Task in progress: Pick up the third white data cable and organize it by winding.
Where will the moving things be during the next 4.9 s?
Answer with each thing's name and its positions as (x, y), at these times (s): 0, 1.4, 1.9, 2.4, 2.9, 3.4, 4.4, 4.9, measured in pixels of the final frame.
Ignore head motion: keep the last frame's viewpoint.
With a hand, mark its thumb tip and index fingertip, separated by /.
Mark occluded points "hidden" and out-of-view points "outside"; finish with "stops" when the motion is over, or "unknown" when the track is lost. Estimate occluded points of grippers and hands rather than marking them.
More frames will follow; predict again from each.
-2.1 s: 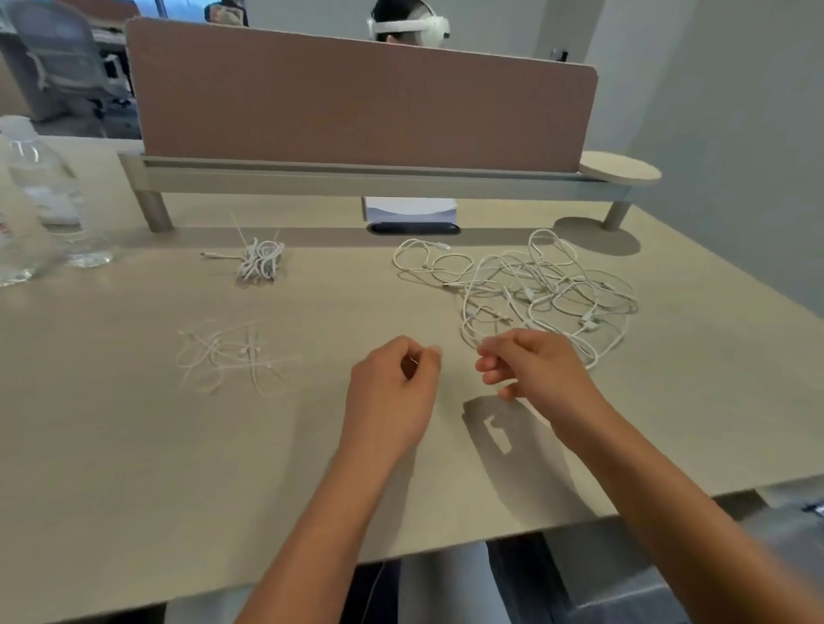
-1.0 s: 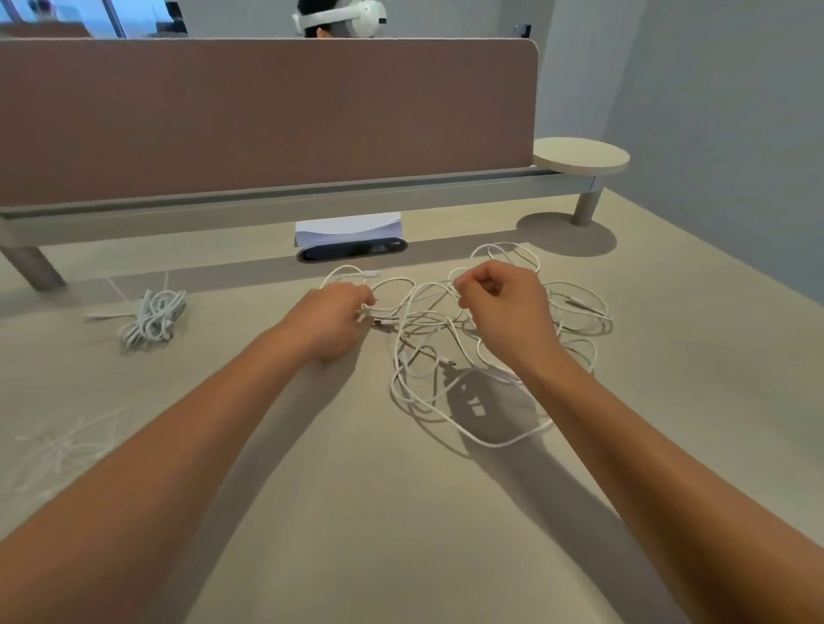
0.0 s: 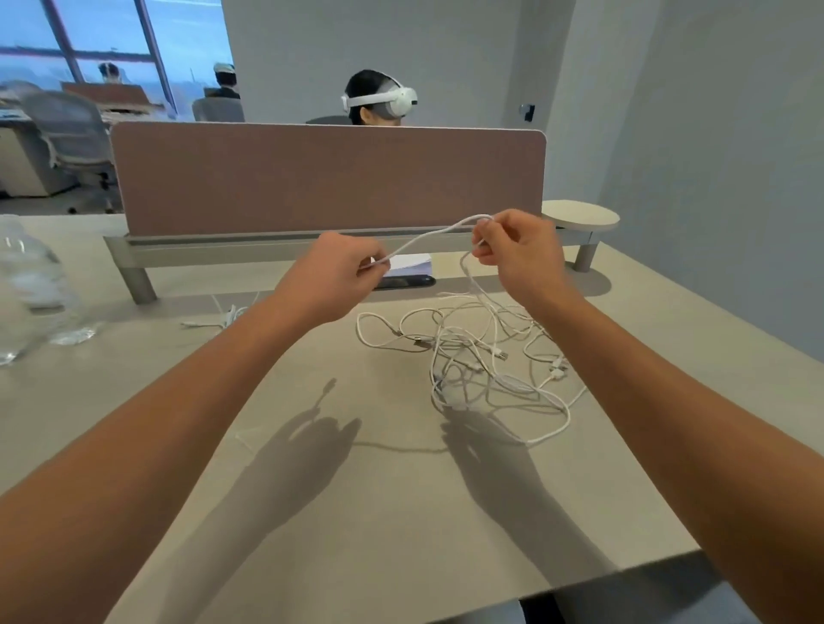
white data cable: (461, 225) (503, 142) (409, 162) (520, 167) (496, 139) (401, 73) (471, 294) (469, 424)
left hand: (381, 262)/(381, 270) (502, 149)/(503, 168) (397, 75)/(409, 92) (508, 220)/(503, 205) (505, 169)/(513, 181) (414, 106)/(425, 112) (422, 344)/(433, 353) (389, 413)/(384, 434)
right hand: (486, 220)/(476, 237) (480, 246)/(506, 236) (551, 273)/(550, 298) (557, 124)/(532, 153) (547, 196)/(518, 196) (557, 297)/(535, 297) (561, 366)/(546, 387) (599, 394)/(578, 379)

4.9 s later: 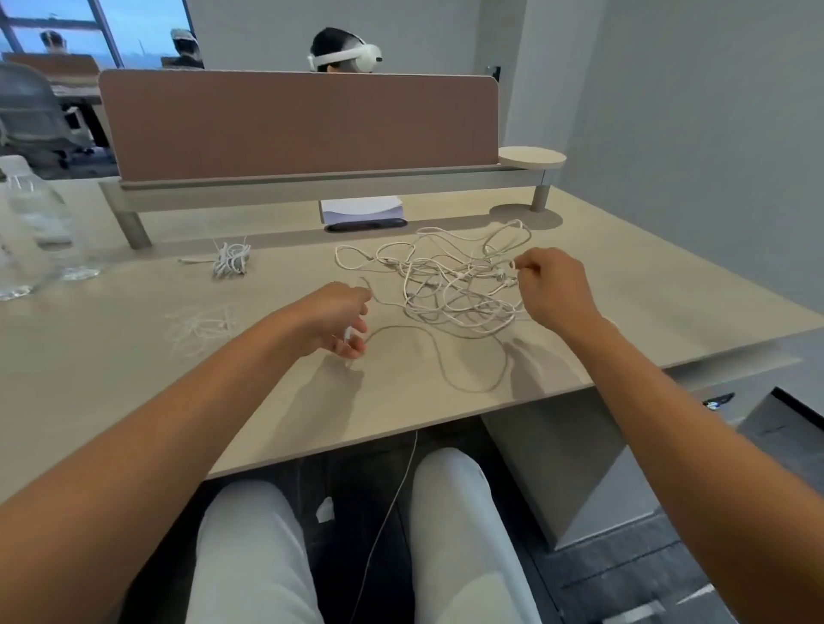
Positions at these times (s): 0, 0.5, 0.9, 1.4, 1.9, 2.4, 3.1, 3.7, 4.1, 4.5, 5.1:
white data cable: (431, 304) (374, 275) (349, 290) (353, 314) (364, 297) (369, 292) (373, 291) (373, 286) (368, 290) (374, 299) (377, 292)
left hand: (367, 294)/(364, 315) (328, 241)/(348, 240) (304, 223)/(340, 242) (331, 219)/(329, 232) (336, 222)/(376, 238) (346, 232)/(382, 249) (361, 244)/(386, 277) (353, 237)/(388, 277) (350, 257)/(378, 287) (360, 267)/(391, 291) (358, 271)/(387, 293)
right hand: (530, 272)/(516, 267) (375, 279)/(390, 256) (363, 300)/(362, 305) (376, 301)/(379, 311) (392, 270)/(390, 278) (389, 271)/(394, 270) (381, 259)/(400, 268) (377, 250)/(390, 258) (389, 246)/(401, 259) (385, 243)/(395, 249) (381, 241)/(389, 264)

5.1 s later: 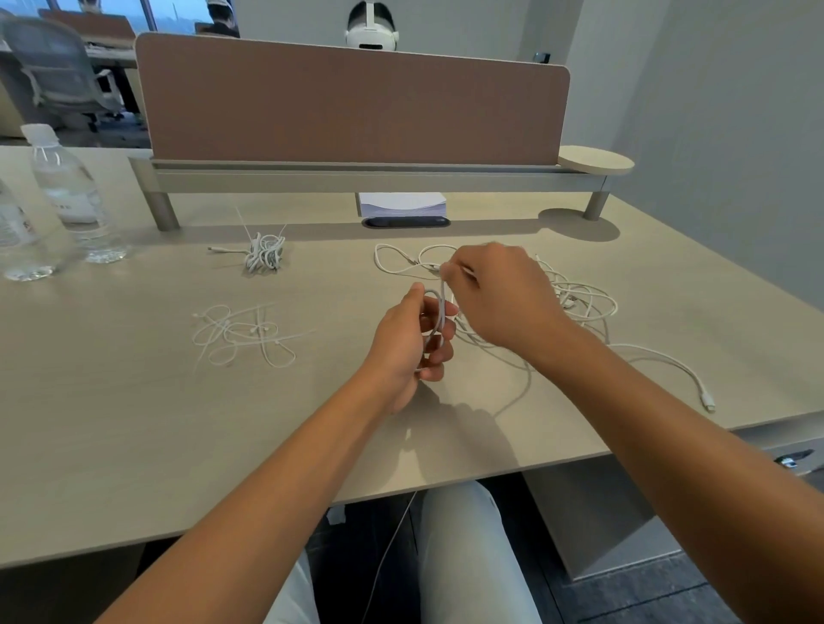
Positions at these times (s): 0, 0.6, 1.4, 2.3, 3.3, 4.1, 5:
white data cable: (438, 315) (423, 322) (405, 295) (432, 300) (420, 289) (434, 291) (426, 309)
left hand: (416, 288)/(449, 318) (401, 263)/(444, 305) (381, 253)/(420, 265) (403, 257)/(450, 282) (385, 239)/(430, 260) (413, 248)/(449, 287) (400, 262)/(444, 303)
right hand: (449, 258)/(453, 284) (431, 298)/(406, 297) (420, 334)/(435, 367) (447, 310)/(460, 314) (429, 311)/(439, 312) (421, 329)/(461, 267) (443, 275)/(475, 295)

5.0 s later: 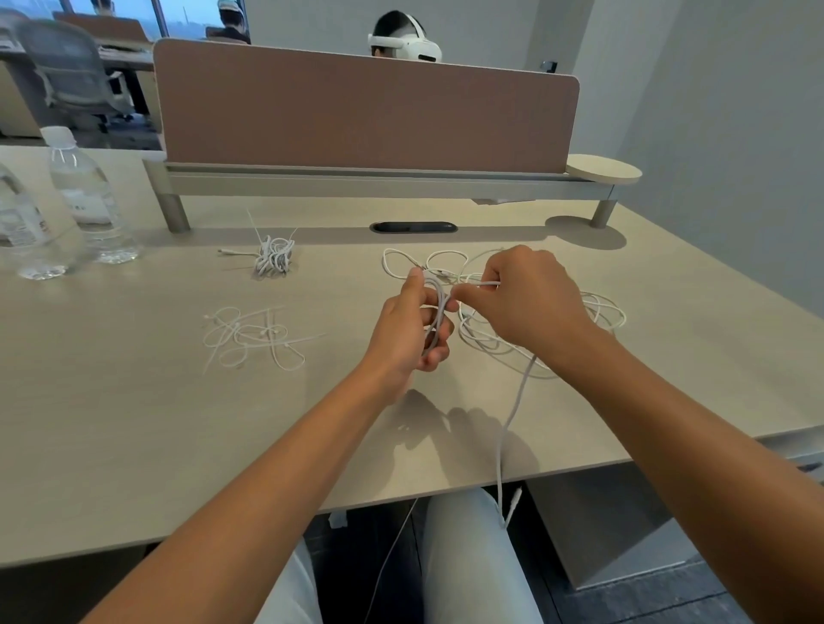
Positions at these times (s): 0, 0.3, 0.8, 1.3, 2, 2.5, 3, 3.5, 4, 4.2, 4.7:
white data cable: (436, 315) (439, 313) (445, 312) (438, 322) (432, 321) (429, 307) (410, 294) (415, 284) (422, 296) (424, 303) (417, 315)
left hand: (412, 268)/(455, 310) (418, 269)/(457, 311) (428, 269)/(464, 317) (410, 273)/(455, 322) (414, 270)/(452, 301) (421, 281)/(442, 302) (386, 250)/(420, 269) (390, 234)/(430, 264) (396, 248)/(438, 280) (401, 255)/(437, 289) (404, 264)/(430, 301)
right hand: (454, 281)/(486, 302) (469, 274)/(476, 291) (462, 263)/(469, 267) (443, 284)/(440, 287) (445, 303)/(417, 296) (437, 311)/(452, 308) (423, 330)/(452, 363) (439, 316)/(479, 339) (427, 303)/(450, 301) (417, 311)/(467, 298) (454, 284)/(466, 303)

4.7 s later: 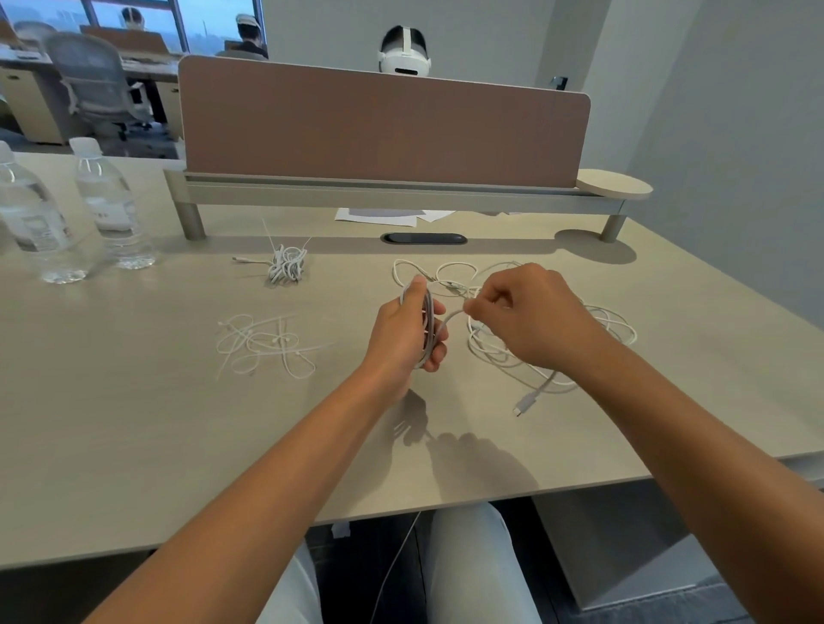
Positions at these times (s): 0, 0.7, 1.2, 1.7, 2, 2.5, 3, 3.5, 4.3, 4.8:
white data cable: (429, 327) (422, 320) (423, 323) (421, 326) (429, 327) (426, 322) (424, 323) (427, 323) (423, 318) (404, 305)
left hand: (416, 277)/(441, 314) (409, 276)/(435, 315) (400, 275)/(440, 321) (396, 276)/(435, 326) (402, 272)/(449, 319) (393, 273)/(446, 314) (395, 272)/(443, 308) (401, 261)/(444, 312) (412, 265)/(433, 311) (373, 259)/(413, 289)
right hand: (465, 298)/(477, 317) (477, 284)/(480, 308) (471, 274)/(471, 298) (440, 281)/(427, 292) (428, 295)/(427, 298) (453, 270)/(449, 275) (465, 261)/(461, 268) (434, 276)/(430, 284) (433, 311)/(425, 320) (425, 335)/(426, 338)

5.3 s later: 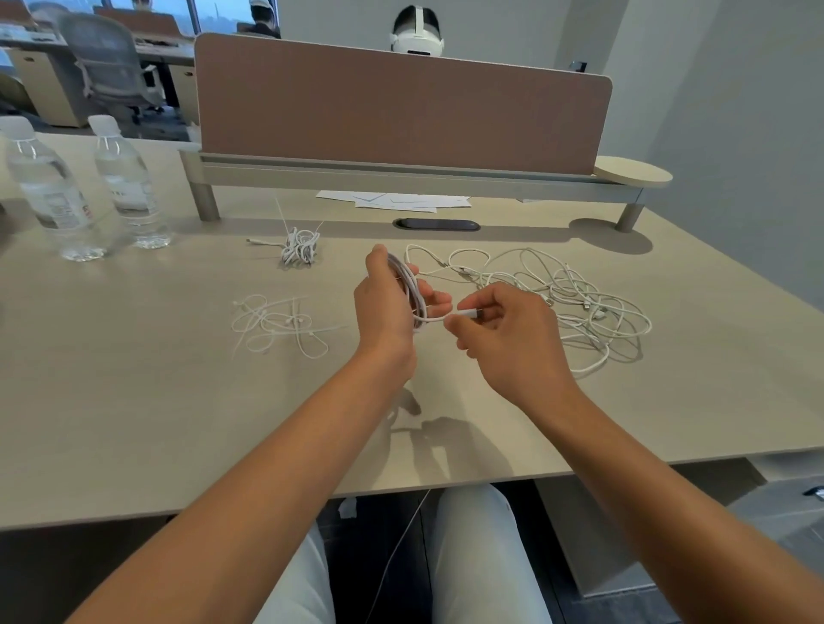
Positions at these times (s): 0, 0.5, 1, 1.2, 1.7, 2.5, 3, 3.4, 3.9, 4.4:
white data cable: (412, 292) (394, 306) (376, 319) (368, 327) (363, 334) (333, 375) (263, 393) (262, 397) (318, 387) (407, 366)
thin white twist tie: (309, 342) (309, 342) (309, 342) (309, 342) (309, 342) (308, 343) (307, 343) (303, 344) (403, 323) (489, 371)
left hand: (385, 252)/(424, 276) (369, 258)/(405, 285) (348, 266)/(391, 302) (343, 276)/(388, 306) (342, 283)/(376, 309) (302, 322)/(348, 353) (229, 343)/(283, 363) (228, 348)/(283, 367) (290, 332)/(341, 363) (377, 313)/(440, 346)
right hand: (450, 317)/(459, 314) (434, 341)/(431, 343) (402, 328)/(403, 321) (382, 330)/(385, 325) (376, 316)/(376, 323) (394, 307)/(399, 326) (293, 321)/(308, 324) (311, 339)/(318, 345) (409, 314)/(403, 322) (484, 350)/(492, 368)

